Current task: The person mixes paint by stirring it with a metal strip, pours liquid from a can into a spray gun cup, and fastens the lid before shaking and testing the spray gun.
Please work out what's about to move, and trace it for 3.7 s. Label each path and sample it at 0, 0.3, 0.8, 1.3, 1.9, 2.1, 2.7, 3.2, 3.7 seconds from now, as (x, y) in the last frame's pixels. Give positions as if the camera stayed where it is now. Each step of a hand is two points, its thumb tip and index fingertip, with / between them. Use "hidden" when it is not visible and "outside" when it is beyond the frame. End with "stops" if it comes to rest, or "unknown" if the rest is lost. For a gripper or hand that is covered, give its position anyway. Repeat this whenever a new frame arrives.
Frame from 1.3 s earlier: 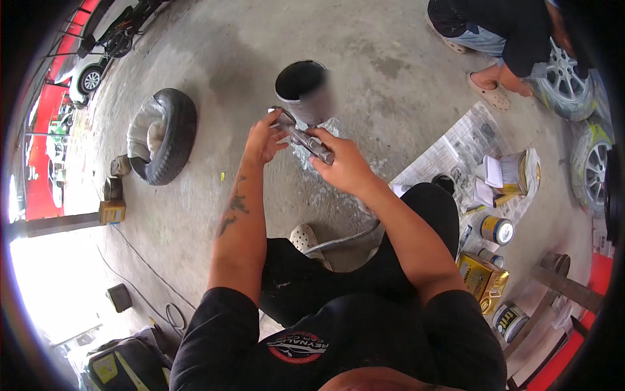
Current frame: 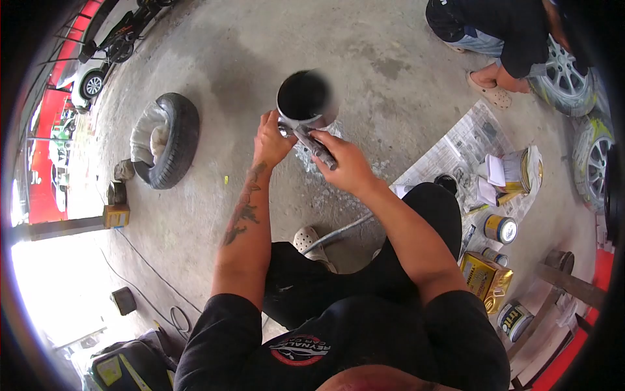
metal spray gun with paint cup: (307, 119) (311, 134) (325, 122) (329, 119) (327, 115) (325, 119) (329, 113) (323, 113) (315, 114)
left hand: (295, 134)/(282, 108) (289, 124)/(277, 112) (295, 113)/(298, 122) (303, 112)/(305, 121) (295, 112)/(295, 121) (289, 109)/(288, 121) (290, 112)/(293, 116) stops
right hand: (317, 159)/(314, 134) (325, 174)/(316, 142) (327, 161)/(324, 132) (331, 159)/(329, 133) (328, 156)/(326, 127) (330, 158)/(328, 133) (328, 154)/(325, 126) (328, 154)/(326, 127) (325, 156)/(321, 130)

